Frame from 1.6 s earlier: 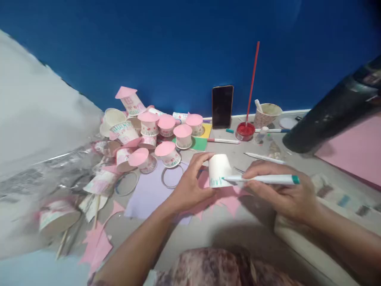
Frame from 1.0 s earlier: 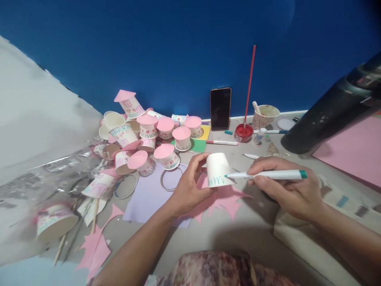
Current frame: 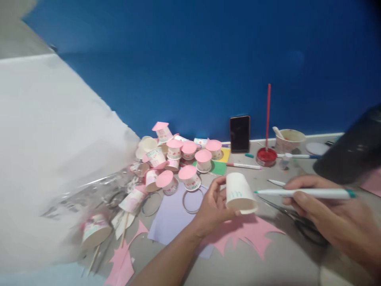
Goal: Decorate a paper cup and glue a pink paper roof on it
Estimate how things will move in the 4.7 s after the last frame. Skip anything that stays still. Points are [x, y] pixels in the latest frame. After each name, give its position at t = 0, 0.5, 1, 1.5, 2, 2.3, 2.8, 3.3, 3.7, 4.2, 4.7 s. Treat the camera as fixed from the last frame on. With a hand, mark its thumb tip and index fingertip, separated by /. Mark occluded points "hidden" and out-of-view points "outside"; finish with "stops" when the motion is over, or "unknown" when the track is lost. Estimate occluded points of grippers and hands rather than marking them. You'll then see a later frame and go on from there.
white marker with teal ends: [306, 193] [299, 200] [302, 198] [300, 195] [301, 191] [302, 190] [301, 193] [304, 188] [306, 193] [303, 200] [301, 200]
left hand: [245, 215]/[229, 179] [248, 215]/[232, 179] [251, 212]/[231, 178] [251, 212]/[229, 175] [250, 216]/[228, 176] [251, 217]/[229, 176] [255, 218]/[233, 177] [250, 218]/[232, 178] [247, 219]/[238, 180] [250, 219]/[238, 180] [248, 216]/[235, 179]
right hand: [285, 191]/[284, 193] [283, 199]/[280, 201] [287, 195]/[282, 199] [287, 190]/[283, 196] [290, 188]/[286, 192] [291, 187]/[284, 191] [290, 191]/[285, 194] [296, 184]/[288, 186] [294, 191]/[287, 192] [291, 196]/[281, 199] [289, 193]/[282, 200]

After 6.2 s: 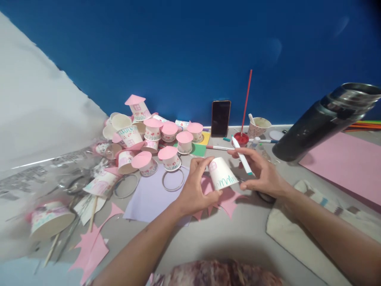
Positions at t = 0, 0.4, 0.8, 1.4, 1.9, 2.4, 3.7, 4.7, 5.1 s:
white paper cup with drawn windows and grass: [222, 173] [228, 176] [222, 171] [216, 168] [217, 168] [211, 164] [207, 159] [208, 162] [226, 176]
white marker with teal ends: [242, 156] [240, 163] [246, 158] [257, 179] [262, 171] [253, 150] [235, 168] [239, 169] [239, 169]
white marker with dark tip: [251, 156] [251, 156] [251, 156] [251, 156] [251, 156] [251, 156] hidden [247, 153] [242, 158]
left hand: [221, 192]/[217, 158] [228, 201]/[218, 155] [212, 186]/[215, 157] [207, 184]/[211, 155] [208, 184]/[210, 156] [207, 176]/[203, 153] [203, 170]/[198, 148] [203, 174]/[199, 152] [212, 185]/[223, 168]
right hand: [237, 188]/[233, 153] [235, 196]/[230, 158] [238, 178]/[238, 153] [246, 181]/[240, 174] [256, 169]/[248, 168] [253, 148]/[248, 145] [242, 161]/[242, 163] [251, 159]/[252, 161] [247, 161]/[250, 164]

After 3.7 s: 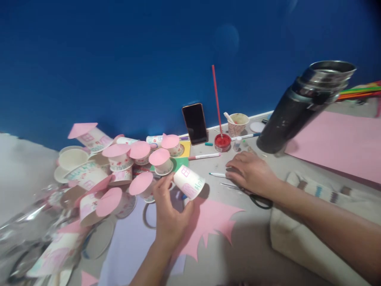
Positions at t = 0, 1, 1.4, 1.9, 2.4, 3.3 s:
white paper cup with drawn windows and grass: [189, 182] [192, 185] [214, 199] [195, 185] [188, 184] [191, 186]
white marker with dark tip: hidden [232, 161] [229, 167] [233, 177] stops
left hand: [189, 195]/[175, 173] [189, 201]/[178, 176] [202, 212]/[209, 192] [194, 202]/[180, 176] [192, 200]/[176, 175] [187, 204]/[178, 177]
right hand: [230, 170]/[230, 170] [238, 165]/[241, 166] [236, 167]/[239, 168] [240, 154]/[244, 159] unknown

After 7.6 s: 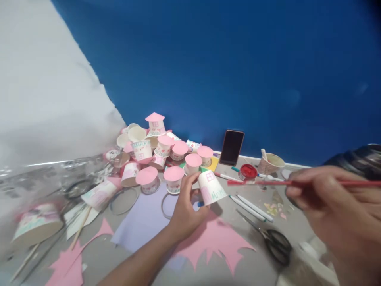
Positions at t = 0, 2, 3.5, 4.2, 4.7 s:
long red paintbrush: [310, 184] [276, 188] [278, 187] stops
left hand: [206, 202]/[202, 172] [205, 208]/[205, 176] stops
right hand: [310, 167]/[290, 175] [272, 182]/[271, 188] [269, 183]/[268, 189] [270, 180]/[269, 187] [274, 180]/[274, 185]

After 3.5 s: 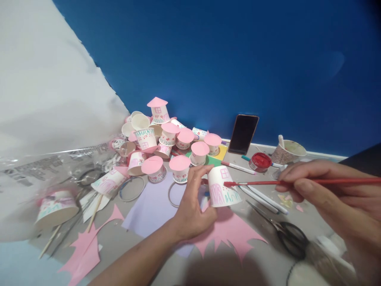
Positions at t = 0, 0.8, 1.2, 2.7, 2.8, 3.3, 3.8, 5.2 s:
long red paintbrush: [307, 182] [310, 182] [310, 180] hidden [318, 178] [322, 176] [326, 175] [328, 175]
left hand: [214, 205]/[214, 169] [215, 204]/[214, 169] [215, 203]/[214, 169] [216, 205]/[215, 169] [216, 206]/[215, 170] [220, 208]/[218, 171] [222, 209]/[219, 172] [223, 209]/[217, 173]
right hand: [295, 177]/[292, 183] [297, 174]/[294, 182] [304, 173]/[301, 180] unknown

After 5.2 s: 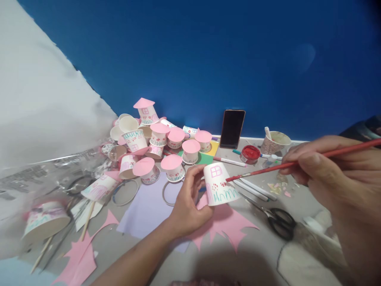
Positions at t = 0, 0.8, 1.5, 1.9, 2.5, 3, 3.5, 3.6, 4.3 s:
long red paintbrush: [304, 161] [310, 152] [265, 201] [293, 158] [291, 180] [295, 178] [299, 176] [300, 176] [307, 175]
left hand: [216, 203]/[208, 169] [224, 204]/[210, 165] [225, 213]/[215, 163] [210, 199]/[210, 164] [209, 204]/[211, 169] [213, 206]/[215, 170] [212, 205]/[215, 170] [213, 206]/[216, 170] [217, 206]/[215, 170]
right hand: [295, 152]/[292, 169] [280, 153]/[269, 145] [236, 207]/[227, 163] [309, 151]/[280, 159] [287, 169]/[279, 187] [281, 171]/[273, 185] [286, 170]/[277, 180] [285, 170]/[276, 180] [292, 169]/[279, 180]

